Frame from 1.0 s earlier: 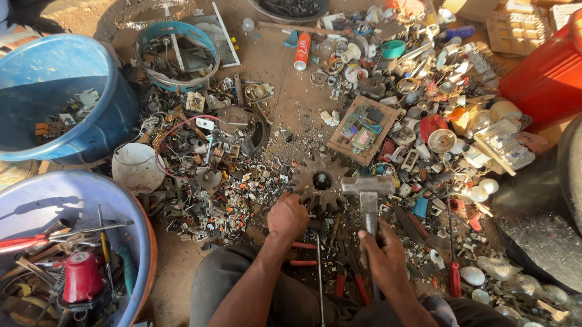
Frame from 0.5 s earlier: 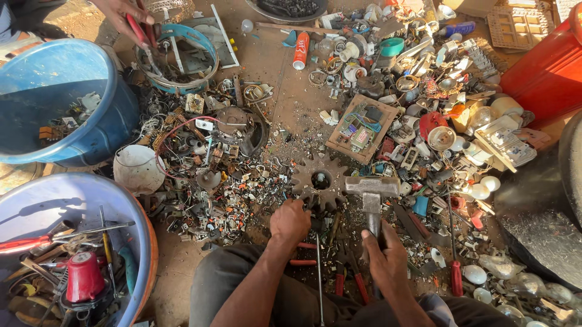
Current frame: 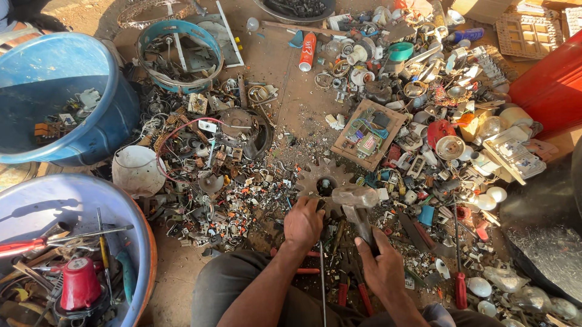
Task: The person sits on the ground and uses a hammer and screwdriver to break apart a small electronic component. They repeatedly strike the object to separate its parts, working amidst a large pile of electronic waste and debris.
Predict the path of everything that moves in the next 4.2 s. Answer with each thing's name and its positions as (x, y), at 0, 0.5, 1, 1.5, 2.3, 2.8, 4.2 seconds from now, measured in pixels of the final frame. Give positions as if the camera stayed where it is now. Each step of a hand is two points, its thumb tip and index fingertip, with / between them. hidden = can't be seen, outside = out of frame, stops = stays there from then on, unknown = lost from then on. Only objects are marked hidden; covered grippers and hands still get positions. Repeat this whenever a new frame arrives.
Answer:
steel hammer: (359, 216) (364, 224) (357, 223) (370, 217) (433, 245) (520, 247) (423, 225)
small dark metal piece: hidden hidden hidden hidden hidden (441, 237) (318, 186)
left hand: (323, 212)/(316, 202) (323, 214)/(317, 202) (325, 214)/(319, 201) (322, 214)/(313, 190) (361, 269)/(357, 259) (436, 238)/(427, 229) (319, 189)/(319, 185)
right hand: (358, 243)/(364, 232) (361, 247)/(373, 225) (356, 242)/(368, 223) (366, 234)/(364, 227) (429, 234)/(425, 237) (521, 236)/(511, 237) (420, 225)/(414, 226)

